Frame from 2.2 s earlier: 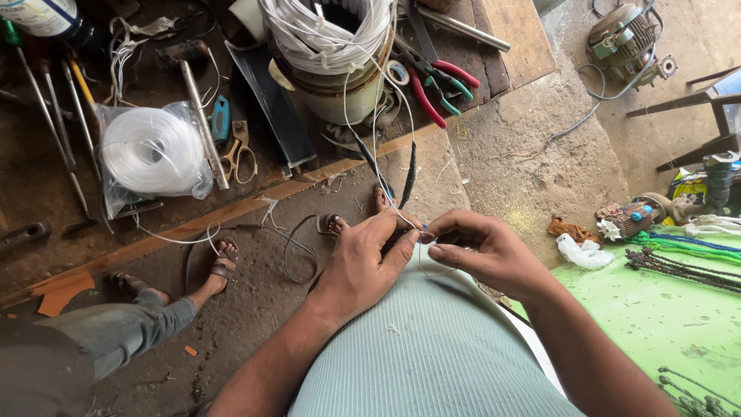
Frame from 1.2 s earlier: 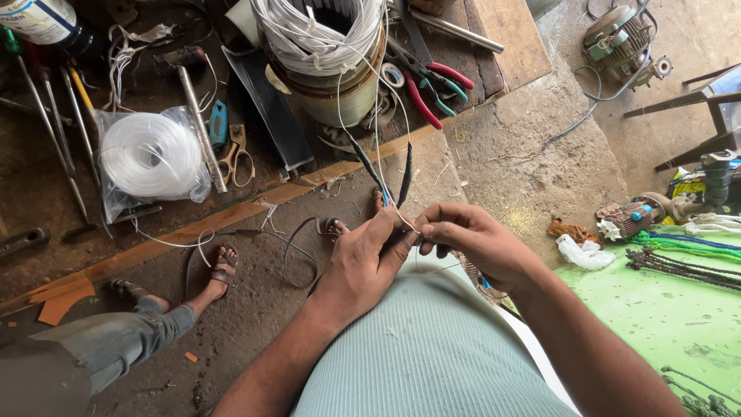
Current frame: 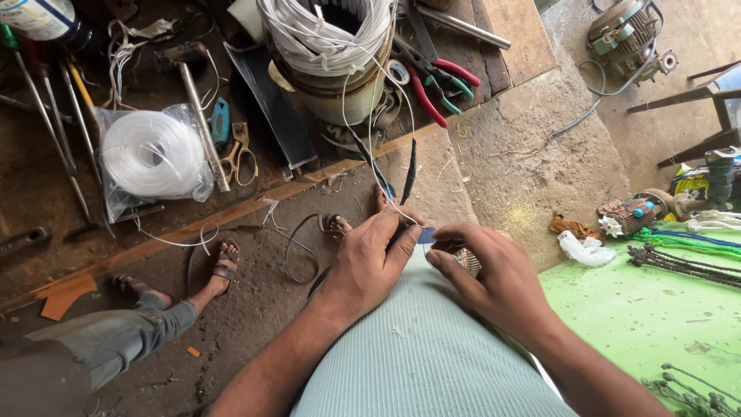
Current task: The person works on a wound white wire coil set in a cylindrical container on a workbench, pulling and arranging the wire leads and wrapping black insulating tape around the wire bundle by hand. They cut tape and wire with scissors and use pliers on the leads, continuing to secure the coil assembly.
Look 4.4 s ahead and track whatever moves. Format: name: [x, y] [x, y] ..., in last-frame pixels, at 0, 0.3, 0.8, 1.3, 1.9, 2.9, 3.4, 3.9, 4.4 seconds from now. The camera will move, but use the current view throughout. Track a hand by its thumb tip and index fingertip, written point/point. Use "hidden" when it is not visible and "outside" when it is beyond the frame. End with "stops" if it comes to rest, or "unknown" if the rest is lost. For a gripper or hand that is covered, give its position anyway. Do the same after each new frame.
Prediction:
cable spliced to white coil leads: [402, 211] [401, 212] [408, 216] [412, 214] [408, 209] [407, 206] [403, 202] [378, 183] [368, 160]
left hand: [416, 228]/[416, 219] [416, 231]/[414, 221] [424, 243]/[422, 229] [429, 239]/[428, 228] [424, 236]/[422, 221] [418, 231]/[418, 218] [411, 226]/[410, 215] [387, 205]/[379, 201] [357, 209]/[344, 191]
right hand: [435, 259]/[440, 240] [434, 270]/[426, 258] [431, 255]/[429, 266] [430, 254]/[419, 255] [459, 230]/[452, 226] [442, 262]/[439, 259] [426, 248]/[434, 226] [385, 211]/[386, 225] [412, 99]/[435, 71]

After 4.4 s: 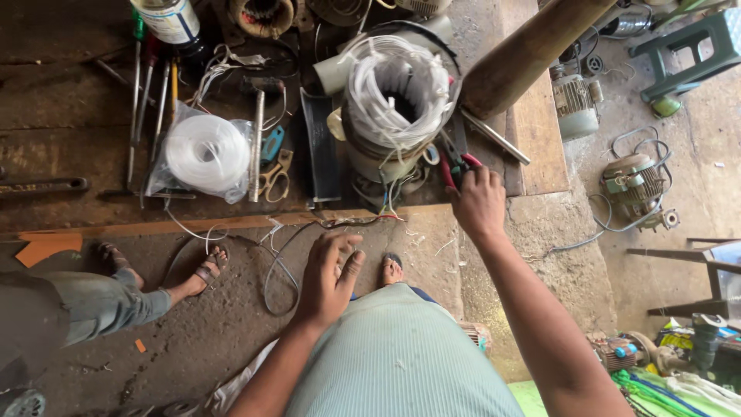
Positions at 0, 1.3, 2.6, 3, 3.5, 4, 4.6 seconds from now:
red-handled combination pliers: [448, 162] [448, 162] [509, 204] [474, 234] [450, 240] [452, 240] [457, 247]
green-handled needle-nose pliers: [456, 160] [417, 262] [376, 268] [374, 261] [383, 267] [383, 270] [388, 277]
cable spliced to white coil leads: [383, 213] [383, 213] [383, 213] [388, 216] [394, 224] [399, 226] [404, 235]
left hand: [365, 253]/[360, 234] [474, 290]/[447, 262] [383, 286]/[367, 288] [377, 275]/[363, 277] [382, 286]/[366, 290] [384, 283]/[367, 288] [390, 297]/[370, 301]
right hand: [437, 180]/[462, 164] [458, 275]/[450, 274] [502, 240]/[490, 233] [478, 283]/[478, 260] [464, 274]/[467, 259] [469, 275]/[470, 254] [471, 290]/[467, 248]

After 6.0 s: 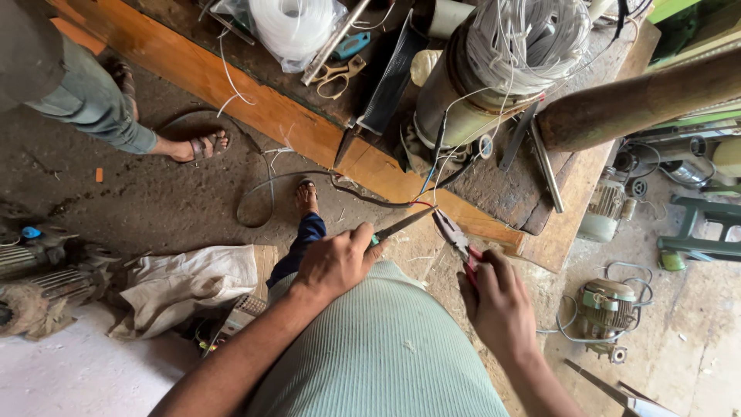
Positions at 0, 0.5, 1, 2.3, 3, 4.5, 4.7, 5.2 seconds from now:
red-handled combination pliers: [462, 247] [457, 250] [467, 266] [510, 173] stops
green-handled needle-nose pliers: [387, 233] [386, 230] [390, 233] [379, 226] [478, 269] [395, 204] stops
cable spliced to white coil leads: [426, 203] [425, 202] [429, 205] [423, 169] [438, 172] [384, 166] stops
left hand: [384, 245]/[362, 242] [384, 246]/[360, 240] [387, 242]/[365, 235] [385, 241]/[367, 242] [452, 182]/[459, 181] [380, 189]/[374, 174] [377, 186]/[373, 170] [382, 186]/[379, 172]
right hand: [464, 278]/[475, 271] [463, 284]/[480, 245] [473, 276]/[460, 264] [502, 188]/[522, 179] [491, 294]/[484, 253] [392, 216]/[397, 196] [385, 205]/[391, 186] [385, 200]/[387, 182]

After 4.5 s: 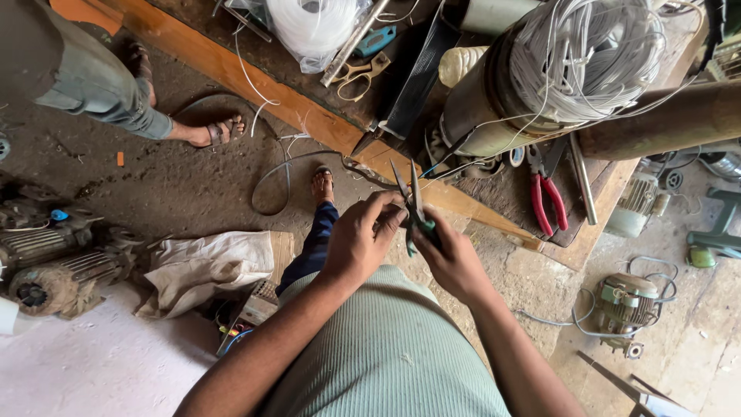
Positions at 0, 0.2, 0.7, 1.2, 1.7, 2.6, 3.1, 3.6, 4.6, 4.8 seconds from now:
green-handled needle-nose pliers: [416, 212] [413, 209] [413, 209] [413, 206] [416, 202] [553, 180] [556, 187] stops
cable spliced to white coil leads: [410, 189] [406, 188] [410, 190] [419, 193] [435, 186] [455, 199] [440, 238] [439, 271] [423, 259] [416, 258]
left hand: [404, 213]/[398, 195] [402, 210]/[398, 191] [406, 209]/[404, 193] [410, 205]/[409, 192] [422, 192]/[428, 182] [417, 173]/[414, 164] [436, 241]/[449, 236] [422, 285]/[429, 285] [408, 292]/[419, 274] [421, 290]/[412, 276]
right hand: [415, 237]/[421, 212] [409, 226]/[415, 203] [409, 224]/[411, 201] [401, 207]/[396, 226] [411, 215]/[404, 216] [560, 192]/[601, 158] [494, 250]/[497, 230] [463, 269]/[469, 252] [529, 243]/[513, 212] [533, 259]/[524, 234]

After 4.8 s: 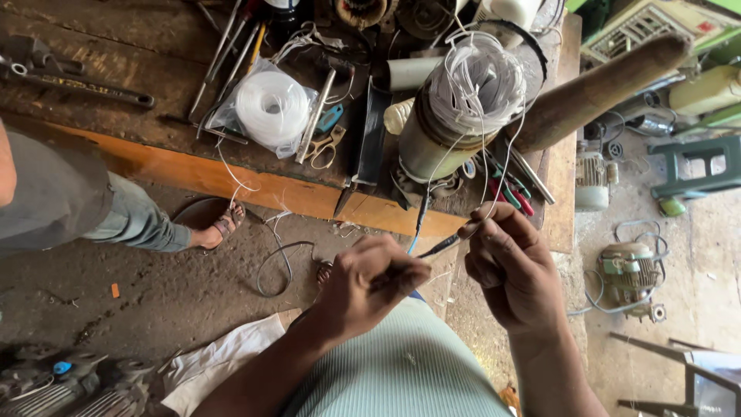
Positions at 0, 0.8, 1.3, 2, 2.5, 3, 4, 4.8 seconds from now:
roll of black insulating tape: [468, 168] [468, 168] [468, 168] [434, 273] [424, 277] [439, 246] [415, 234] [402, 212]
cable spliced to white coil leads: [415, 257] [424, 227] [408, 238] [387, 244] [384, 259] [378, 253] [375, 249] [386, 255]
left hand: [426, 280]/[417, 273] [424, 259]/[419, 245] [390, 252]/[387, 241] [372, 271]/[384, 254] [389, 285]/[382, 269] [370, 266]/[364, 254] [381, 274]/[389, 258] [379, 242]/[373, 245]
right hand: [494, 229]/[483, 215] [516, 205]/[507, 194] [501, 163]/[504, 163] [449, 280]/[436, 276] [413, 299]/[421, 287] [434, 261]/[435, 257] [398, 272]/[407, 236] [425, 257]/[433, 230]

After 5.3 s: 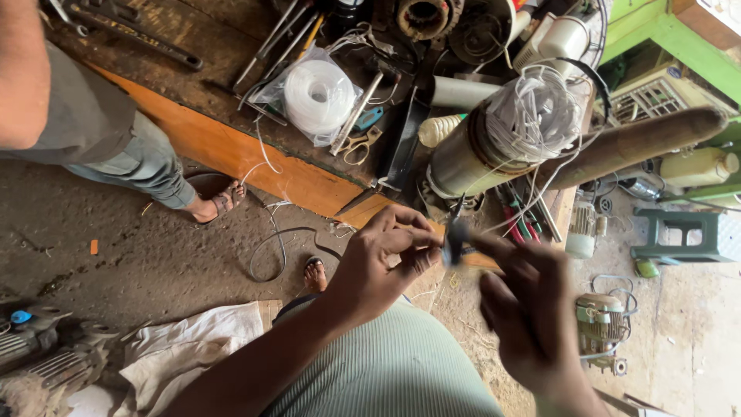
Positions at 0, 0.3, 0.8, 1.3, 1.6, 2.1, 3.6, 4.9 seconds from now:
roll of black insulating tape: [454, 241] [439, 223] [445, 220] [479, 272] [431, 215] [469, 259] [513, 208] hidden
cable spliced to white coil leads: [441, 251] [444, 252] [446, 250] [439, 235] [434, 245] [451, 242] [460, 226] [431, 175]
left hand: [438, 257]/[437, 246] [438, 243]/[427, 249] [435, 252]/[429, 243] [432, 243]/[427, 234] [430, 237]/[408, 244] [456, 256]/[446, 244] [450, 236]/[446, 228] [381, 94]/[414, 87]
right hand: [490, 280]/[510, 256] [460, 255]/[476, 244] [488, 255]/[495, 225] [462, 261]/[481, 249] [473, 241]/[480, 222] [451, 271]/[468, 251] [496, 205]/[509, 182] [327, 133]/[334, 115]

